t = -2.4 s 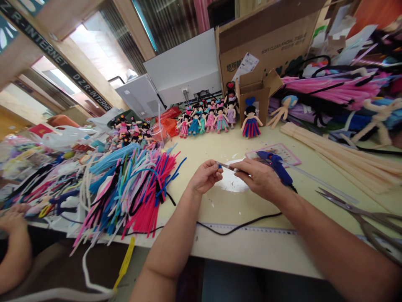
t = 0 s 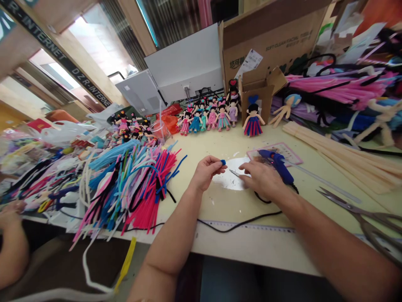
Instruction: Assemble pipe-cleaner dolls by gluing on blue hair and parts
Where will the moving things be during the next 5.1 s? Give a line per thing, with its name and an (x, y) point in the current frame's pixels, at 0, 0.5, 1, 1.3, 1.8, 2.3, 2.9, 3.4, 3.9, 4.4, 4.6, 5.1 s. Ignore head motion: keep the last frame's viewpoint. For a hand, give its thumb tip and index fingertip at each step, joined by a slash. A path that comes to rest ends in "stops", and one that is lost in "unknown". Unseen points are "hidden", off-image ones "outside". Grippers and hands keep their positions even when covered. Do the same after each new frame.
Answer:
small black-handled scissors: (240, 177) hidden hidden hidden hidden (252, 185) stops
blue pipe-cleaner coil: (223, 163) (231, 167) (233, 168) (234, 167) (234, 166) (234, 167) (232, 165) (235, 169) (233, 168) stops
left hand: (223, 163)/(219, 163) (231, 168)/(227, 168) (234, 168)/(229, 169) (235, 168)/(230, 168) (236, 167)/(231, 167) (235, 169)/(232, 169) (233, 166)/(229, 166) (238, 171)/(233, 171) stops
right hand: (242, 173)/(240, 171) (236, 169)/(233, 167) (236, 169)/(237, 172) (237, 168)/(237, 171) (238, 168)/(236, 169) (238, 169)/(238, 170) (239, 164)/(244, 170) (238, 168)/(239, 172) (238, 165)/(236, 166) (235, 167)/(239, 170) (239, 161)/(237, 165) (238, 166)/(239, 164)

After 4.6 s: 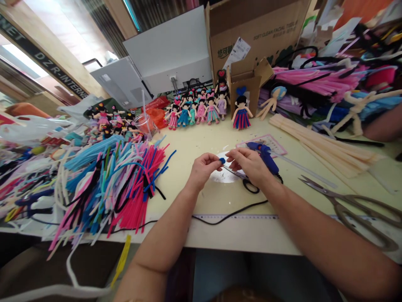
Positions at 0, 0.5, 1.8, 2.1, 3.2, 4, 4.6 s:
large metal shears: (331, 195) (331, 195) (334, 219) (244, 174) (224, 170) stops
blue pipe-cleaner coil: (222, 160) (223, 159) (211, 153) (209, 152) (210, 154) stops
left hand: (224, 162)/(220, 162) (225, 162)/(221, 161) (210, 156)/(211, 154) (207, 153)/(207, 153) (209, 154)/(208, 156) stops
right hand: (227, 154)/(226, 158) (226, 159)/(228, 157) (327, 229)/(316, 203) (238, 180)/(238, 165) (220, 176)/(220, 169) stops

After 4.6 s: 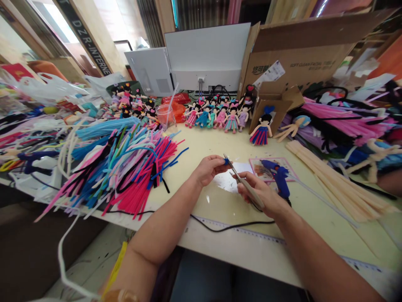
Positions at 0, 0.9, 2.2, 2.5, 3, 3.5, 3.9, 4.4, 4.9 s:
large metal shears: (241, 180) (243, 179) (320, 228) (326, 232) stops
left hand: (227, 162)/(225, 162) (225, 159)/(223, 160) (215, 170)/(216, 172) (216, 169)/(218, 166) (216, 170)/(219, 166) (212, 165)/(216, 163) (216, 165)/(221, 161) (216, 165)/(221, 164) (221, 168)/(222, 167)
right hand: (235, 184)/(234, 180) (237, 182)/(237, 178) (316, 235)/(313, 233) (243, 187)/(239, 186) (224, 172)/(221, 171) (224, 173)/(223, 171) (222, 171)/(222, 170) (225, 178)/(220, 175) (232, 167)/(227, 166)

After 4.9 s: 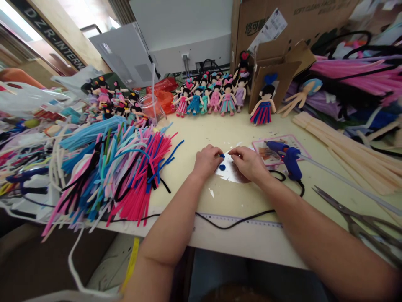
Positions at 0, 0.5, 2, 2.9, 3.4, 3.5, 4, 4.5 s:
blue pipe-cleaner coil: (222, 167) (222, 167) (222, 167) (222, 167) (222, 167) (222, 167) (222, 167) (219, 160)
left hand: (221, 158)/(223, 157) (228, 156)/(226, 155) (222, 154)/(219, 154) (219, 155)/(220, 160) (224, 154)/(222, 155) (224, 153)/(222, 155) (215, 155)/(215, 153) (218, 157)/(219, 161)
right hand: (233, 155)/(228, 155) (230, 155)/(230, 158) (229, 153)/(233, 159) (228, 161)/(222, 161) (223, 160)/(224, 155) (224, 159)/(224, 155) (228, 154)/(228, 150) (227, 155)/(227, 151)

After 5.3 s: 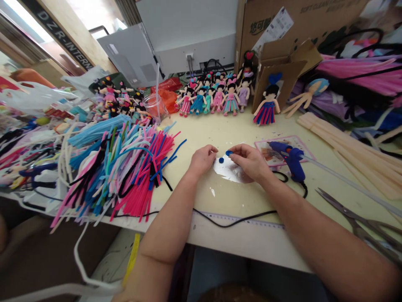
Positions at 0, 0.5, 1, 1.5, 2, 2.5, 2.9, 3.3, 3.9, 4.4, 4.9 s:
left hand: (213, 155)/(217, 153) (225, 151)/(225, 152) (227, 154)/(225, 156) (227, 151)/(223, 155) (228, 152)/(224, 155) (228, 151)/(224, 155) (230, 154)/(225, 157) (229, 151)/(225, 155) (231, 154)/(227, 157) (227, 150)/(225, 155) (228, 151)/(226, 156)

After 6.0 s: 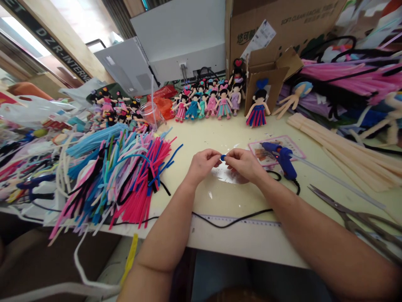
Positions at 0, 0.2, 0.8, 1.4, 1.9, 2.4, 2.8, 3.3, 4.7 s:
blue pipe-cleaner coil: (223, 158) (224, 166) (220, 167) (220, 169) (219, 172) (218, 172) (218, 172) (218, 172) hidden
left hand: (220, 157)/(222, 157) (214, 156)/(216, 156) (211, 158)/(215, 159) (219, 168)/(219, 168) (216, 168)/(214, 173) (209, 160)/(209, 164) (210, 159)/(210, 161) (233, 162)/(237, 162) outside/(287, 266)
right hand: (225, 159)/(226, 162) (228, 167)/(227, 169) (223, 168)/(222, 166) (229, 165)/(225, 165) (221, 173)/(223, 172) (222, 171)/(219, 169) (227, 162)/(231, 167) (243, 165)/(241, 169) (323, 295)/(296, 281)

